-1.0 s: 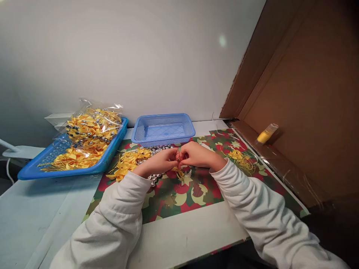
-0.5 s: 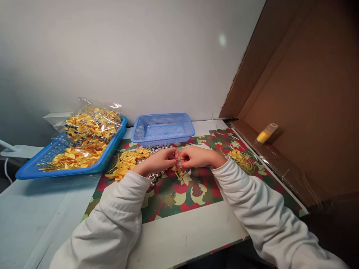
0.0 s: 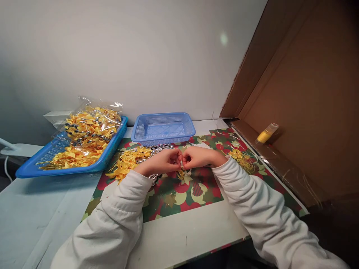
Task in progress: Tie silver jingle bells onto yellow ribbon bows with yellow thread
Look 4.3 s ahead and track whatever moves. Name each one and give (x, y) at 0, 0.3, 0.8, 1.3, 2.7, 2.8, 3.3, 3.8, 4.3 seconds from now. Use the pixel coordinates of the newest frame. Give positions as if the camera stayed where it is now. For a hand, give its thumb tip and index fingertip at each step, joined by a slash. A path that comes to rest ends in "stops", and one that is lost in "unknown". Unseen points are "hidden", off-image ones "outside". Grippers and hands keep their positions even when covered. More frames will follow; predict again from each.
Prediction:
left hand: (181, 168)/(180, 164) (181, 165)/(180, 162) (180, 162)/(180, 161) (178, 169)/(180, 168) (182, 164)/(180, 168) (182, 163)/(180, 168) (181, 163)/(179, 168) (181, 163)/(180, 166) (181, 160)/(180, 163)
right hand: (186, 168)/(188, 169) (187, 169)/(184, 163) (187, 170)/(185, 169) (192, 165)/(191, 164) (182, 171)/(184, 174) (181, 169)/(183, 173) (180, 165)/(183, 173) (179, 167)/(183, 174) (176, 171)/(180, 175)

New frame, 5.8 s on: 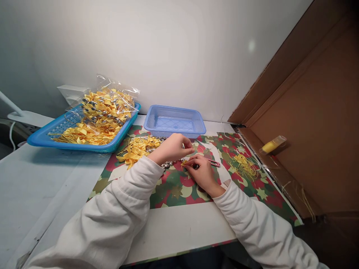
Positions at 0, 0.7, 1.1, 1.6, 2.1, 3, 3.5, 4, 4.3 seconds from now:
piece of yellow thread: (197, 153) (196, 143) (197, 144) (196, 144) (197, 145) (198, 151) stops
right hand: (185, 165)/(185, 167) (187, 165)/(186, 166) (188, 165)/(187, 166) (189, 166)/(190, 166) (189, 165)/(192, 167) stops

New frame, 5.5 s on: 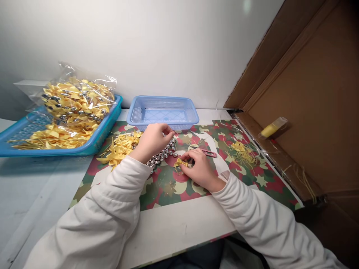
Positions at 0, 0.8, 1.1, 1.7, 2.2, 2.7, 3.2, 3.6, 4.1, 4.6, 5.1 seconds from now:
yellow ribbon bow with silver bell: (181, 163) (181, 162) (183, 163) (179, 147) (180, 166) (189, 151) (193, 153) (185, 157) (181, 163) (167, 171) (167, 175)
piece of yellow thread: (176, 137) (190, 140) (189, 135) (183, 133) (182, 139) (189, 145) (193, 147) (190, 148) (185, 150) (176, 168) (177, 170)
left hand: (175, 134)/(171, 140) (195, 135)/(191, 141) (193, 127)/(188, 134) (188, 125)/(185, 130) (187, 126)/(186, 129) (191, 139)/(190, 141) (196, 152)/(193, 145) (195, 143)/(191, 141) (183, 163)/(180, 158) (164, 176)/(164, 173) (165, 179)/(167, 176)
right hand: (182, 164)/(182, 162) (183, 163)/(182, 161) (185, 162)/(183, 162) (187, 163)/(185, 160) (180, 163)/(178, 155) (191, 149)/(191, 149) (198, 147)/(195, 142) (183, 162)/(179, 154) (181, 164)/(179, 168) (178, 176)/(176, 171) (180, 178)/(178, 180)

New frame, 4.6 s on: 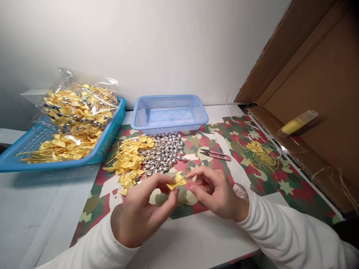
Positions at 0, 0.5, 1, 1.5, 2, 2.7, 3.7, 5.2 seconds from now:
yellow ribbon bow with silver bell: (177, 182) (178, 188) (177, 189) (180, 194) (182, 199) (176, 182) (175, 199) (180, 193)
piece of yellow thread: (186, 178) (188, 182) (187, 185) (185, 181) (185, 178) (182, 188) (185, 205) (171, 201)
left hand: (173, 188)/(174, 186) (175, 193)/(178, 191) (178, 195)/(180, 193) (177, 195)/(178, 196) (180, 197)/(181, 199) (175, 185)/(172, 189) (189, 194)/(178, 197) (180, 179)/(175, 189)
right hand: (190, 188)/(186, 182) (192, 191)/(190, 194) (191, 203)/(189, 208) (193, 190)/(192, 195) (193, 184)/(194, 190) (186, 189)/(189, 195) (185, 186)/(187, 191) (190, 181)/(185, 183)

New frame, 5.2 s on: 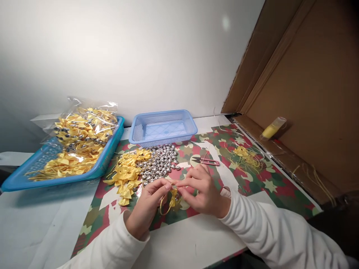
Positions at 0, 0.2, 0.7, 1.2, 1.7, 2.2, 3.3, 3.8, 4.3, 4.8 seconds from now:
yellow ribbon bow with silver bell: (174, 197) (174, 197) (172, 194) (170, 193) (168, 193) (168, 192) (177, 198) (178, 201) stops
piece of yellow thread: (166, 205) (167, 205) (165, 203) (164, 199) (162, 199) (161, 198) (175, 190) (173, 188) (172, 185) (174, 185)
left hand: (173, 184)/(169, 194) (173, 184)/(172, 193) (173, 183)/(171, 194) (172, 182)/(173, 185) (170, 181)/(171, 186) (170, 180)/(169, 186) (180, 189)/(174, 190) (180, 191)/(171, 189) (177, 188)/(169, 189) (176, 186)/(169, 189)
right hand: (182, 186)/(178, 188) (179, 185)/(171, 184) (179, 187)/(169, 183) (180, 189)/(169, 183) (180, 190)/(168, 182) (179, 189)/(168, 179) (178, 186)/(173, 185) (178, 185)/(170, 185) (180, 182)/(172, 180) (181, 185)/(181, 189)

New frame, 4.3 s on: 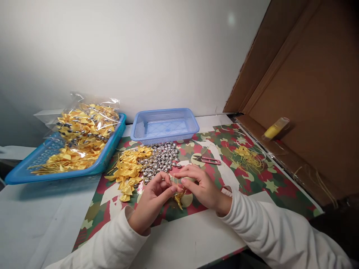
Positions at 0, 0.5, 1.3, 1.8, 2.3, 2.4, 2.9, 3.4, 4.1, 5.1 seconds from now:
yellow ribbon bow with silver bell: (179, 199) (179, 199) (184, 187) (183, 188) (181, 188) (181, 188) (180, 185) (177, 194) (178, 188) (175, 186)
piece of yellow thread: (173, 182) (175, 182) (203, 185) (201, 182) (204, 185) (201, 186) (201, 160) (200, 184) (226, 148) hidden
left hand: (179, 185)/(170, 186) (178, 184)/(170, 186) (174, 191)/(181, 193) (171, 191)/(178, 195) (170, 188)/(174, 196) (170, 188)/(174, 195) (171, 187)/(171, 196) (171, 188)/(169, 200) (167, 187)/(167, 198) (170, 185)/(170, 194)
right hand: (181, 180)/(173, 178) (182, 183)/(183, 187) (206, 190)/(227, 189) (217, 175)/(220, 180) (223, 182)/(202, 171) (219, 183)/(196, 165) (215, 183)/(195, 140) (202, 157)/(199, 165) (212, 149)/(214, 150) (177, 184)/(175, 184)

